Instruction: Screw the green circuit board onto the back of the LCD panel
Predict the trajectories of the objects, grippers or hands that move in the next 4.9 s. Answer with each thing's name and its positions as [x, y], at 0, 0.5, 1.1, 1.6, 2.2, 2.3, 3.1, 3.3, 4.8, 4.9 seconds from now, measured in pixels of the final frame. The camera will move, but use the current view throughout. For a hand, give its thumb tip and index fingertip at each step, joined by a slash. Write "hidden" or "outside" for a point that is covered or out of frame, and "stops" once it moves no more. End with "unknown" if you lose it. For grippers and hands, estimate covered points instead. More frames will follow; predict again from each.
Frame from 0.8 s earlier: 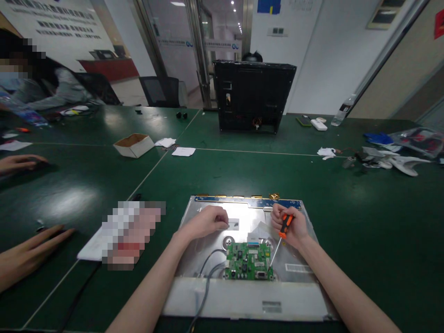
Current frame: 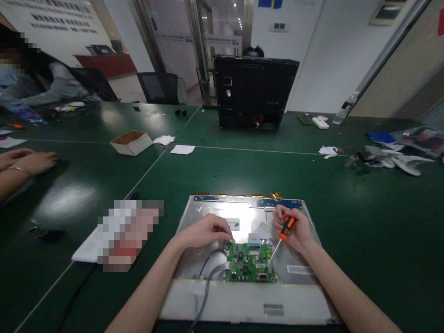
orange and black screwdriver: [282, 236] [282, 235] [281, 234] [282, 233] [281, 234] [280, 231] [251, 202] [252, 200] [236, 228] [236, 228]
right hand: [285, 213]/[284, 219] [285, 213]/[285, 218] [284, 212]/[285, 218] [284, 212]/[283, 218] [284, 211]/[283, 217] [283, 209]/[282, 216] [249, 208]/[256, 200] [248, 206]/[264, 193] [237, 233]/[236, 211] [237, 234]/[236, 212]

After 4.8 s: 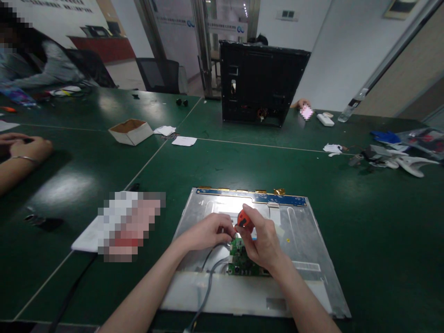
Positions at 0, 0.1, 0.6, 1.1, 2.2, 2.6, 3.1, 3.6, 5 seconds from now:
orange and black screwdriver: [242, 223] [242, 223] [239, 227] [237, 231] [237, 231] [232, 228] [242, 227] [241, 227] [236, 236]
right hand: [242, 228]/[244, 206] [241, 229]/[243, 207] [238, 232]/[240, 213] [239, 239]/[236, 219] [236, 234]/[233, 217] [232, 236]/[227, 214] [241, 229]/[243, 210] [242, 232]/[242, 210] [236, 238]/[233, 220]

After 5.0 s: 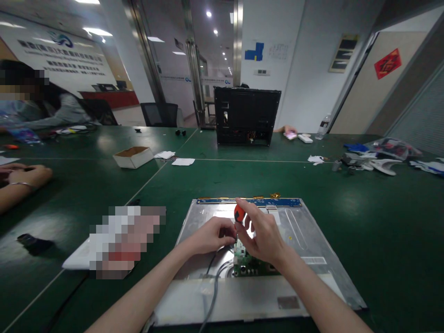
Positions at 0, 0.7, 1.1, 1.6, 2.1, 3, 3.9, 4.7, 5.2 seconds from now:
right hand: [239, 225]/[236, 201] [239, 222]/[237, 201] [239, 224]/[236, 200] [239, 221]/[237, 201] [241, 222]/[238, 199] [240, 221]/[238, 199] [241, 220]/[240, 199] [234, 217]/[233, 209] [241, 217]/[238, 210]

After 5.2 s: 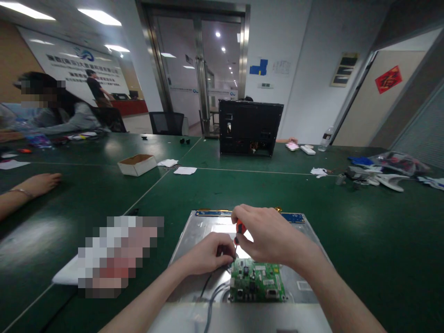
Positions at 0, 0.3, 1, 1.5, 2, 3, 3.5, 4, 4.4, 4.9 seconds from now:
right hand: [240, 235]/[237, 228] [238, 234]/[244, 231] [242, 238]/[239, 232] [242, 235]/[236, 231] [243, 240]/[239, 236] [240, 241]/[239, 235] [239, 235]/[239, 233] [240, 240]/[237, 235] [240, 243]/[236, 239] [235, 240]/[234, 237]

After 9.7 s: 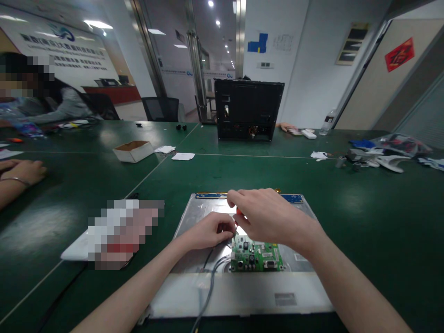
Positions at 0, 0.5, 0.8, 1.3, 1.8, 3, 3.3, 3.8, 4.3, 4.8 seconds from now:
orange and black screwdriver: [239, 216] [239, 216] [238, 216] [236, 216] [233, 215] [233, 218] [237, 212] [233, 215] [230, 218] [232, 213]
right hand: [237, 217]/[233, 210] [239, 218]/[235, 212] [239, 220]/[235, 215] [227, 215]/[233, 213] [227, 215]/[225, 209] [233, 222]/[225, 213] [228, 212]/[232, 205] [232, 214]/[227, 208] [219, 221]/[226, 221] [230, 213]/[227, 207]

